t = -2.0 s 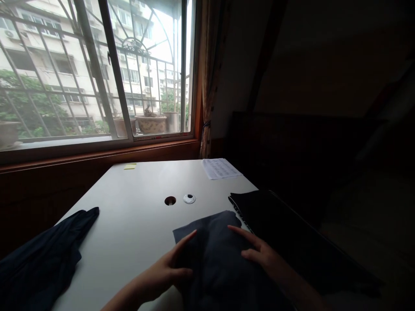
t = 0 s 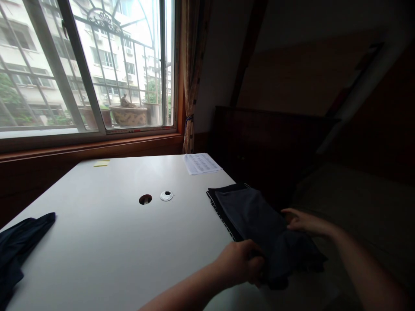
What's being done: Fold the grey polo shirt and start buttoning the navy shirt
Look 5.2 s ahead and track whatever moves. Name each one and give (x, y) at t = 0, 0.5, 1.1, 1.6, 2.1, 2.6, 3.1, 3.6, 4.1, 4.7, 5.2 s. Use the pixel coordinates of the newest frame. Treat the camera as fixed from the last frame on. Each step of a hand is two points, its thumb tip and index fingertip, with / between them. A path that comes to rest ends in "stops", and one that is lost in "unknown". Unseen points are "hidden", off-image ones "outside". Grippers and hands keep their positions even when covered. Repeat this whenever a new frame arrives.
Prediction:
folded grey polo shirt: (265, 228) (258, 231) (254, 227) (253, 227) (257, 227) stops
left hand: (260, 264)/(265, 258) (219, 197)/(216, 192) (211, 191)/(211, 189) (215, 192)/(217, 186) (258, 245)/(255, 224) (243, 219)/(240, 208) (232, 208)/(228, 197) (252, 254)/(250, 229) (280, 306)/(274, 259) outside/(225, 279) (126, 279)/(135, 252)
right hand: (286, 226)/(278, 213) (251, 192)/(243, 187) (245, 185)/(242, 184) (250, 182)/(247, 180) (239, 194)/(236, 187) (240, 193)/(237, 186) (251, 190)/(249, 183) (258, 211)/(254, 201) (257, 220)/(250, 207) (253, 227)/(247, 209) (242, 246)/(235, 223)

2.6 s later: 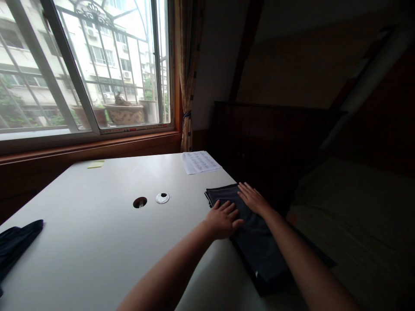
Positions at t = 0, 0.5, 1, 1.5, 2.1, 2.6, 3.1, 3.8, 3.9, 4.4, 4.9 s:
left hand: (243, 223)/(240, 210) (231, 210)/(227, 198) (252, 263)/(250, 234) outside/(277, 269) outside/(223, 295) (116, 291)/(126, 262) (117, 293)/(127, 263) (114, 297)/(126, 266) stops
right hand: (239, 193)/(237, 186) (251, 190)/(250, 183) (259, 212)/(255, 201) (258, 223)/(251, 208) (253, 231)/(247, 211) (242, 253)/(234, 227) unknown

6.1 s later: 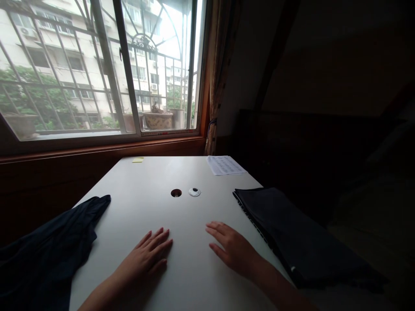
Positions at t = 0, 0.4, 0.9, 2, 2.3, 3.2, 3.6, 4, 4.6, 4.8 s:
navy button-up shirt: (51, 250) (51, 250) (48, 271) (147, 272) (159, 278) (178, 239) (180, 239) (185, 242) (179, 248) (179, 252)
left hand: (164, 261)/(174, 241) (163, 259)/(173, 242) (81, 228)/(71, 219) (144, 245)/(150, 219) (151, 239)/(159, 225) (55, 223)/(48, 221) (97, 215)/(82, 209) (119, 230)/(119, 211) (103, 254)/(124, 228) (106, 256)/(126, 234)
right hand: (213, 245)/(204, 229) (197, 242)/(190, 227) (203, 234)/(196, 227) (196, 242)/(191, 235) (184, 246)/(186, 227) (233, 199)/(235, 193) (230, 201)/(230, 194) (235, 201)/(230, 192) (216, 213)/(212, 202) (241, 199)/(236, 195)

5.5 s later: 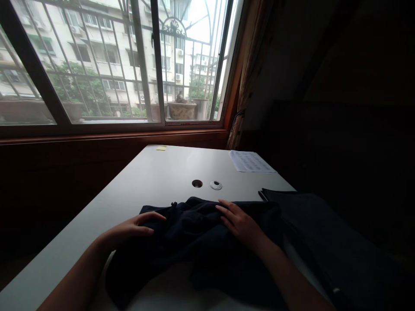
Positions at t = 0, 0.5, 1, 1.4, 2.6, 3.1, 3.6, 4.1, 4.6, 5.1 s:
navy button-up shirt: (201, 244) (197, 255) (198, 252) (211, 232) (220, 226) (197, 232) (190, 231) (184, 231) (182, 232) (189, 234)
left hand: (153, 231)/(164, 219) (155, 213)/(160, 202) (150, 211)/(155, 194) (160, 194)/(161, 182) (198, 298)/(208, 284) unknown
right hand: (226, 217)/(217, 209) (230, 210)/(224, 222) (202, 211)/(205, 214) (250, 170)/(250, 175) (261, 228)/(253, 214) (269, 227)/(257, 206) unknown

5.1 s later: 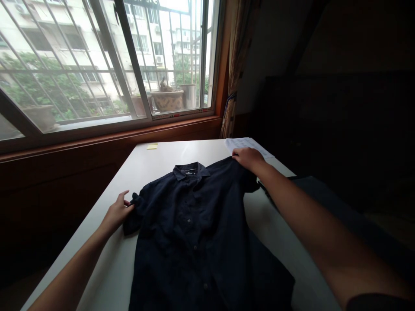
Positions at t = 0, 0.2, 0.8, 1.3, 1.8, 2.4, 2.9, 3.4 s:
navy button-up shirt: (193, 238) (194, 237) (192, 242) (189, 238) (189, 232) (187, 230) (190, 232) (189, 242)
left hand: (134, 202)/(128, 191) (118, 190)/(112, 181) (165, 207)/(166, 196) (162, 193)/(165, 185) (161, 184)/(163, 178) (161, 180)/(162, 174) (156, 201)/(163, 193) (137, 288)/(149, 270)
right hand: (233, 157)/(233, 157) (231, 157)/(229, 157) (214, 203)/(213, 194) (205, 191)/(204, 182) (200, 181)/(201, 174) (199, 175)/(200, 171) (227, 199)/(224, 190) (279, 310)/(275, 287)

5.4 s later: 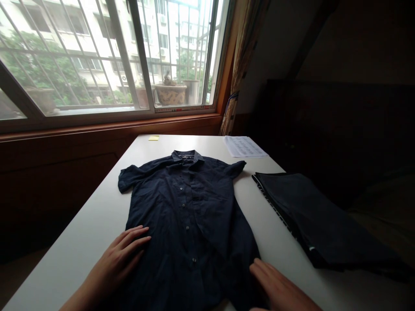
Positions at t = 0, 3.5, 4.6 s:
left hand: (140, 252)/(151, 239) (247, 283)/(239, 259) (169, 224)/(173, 218)

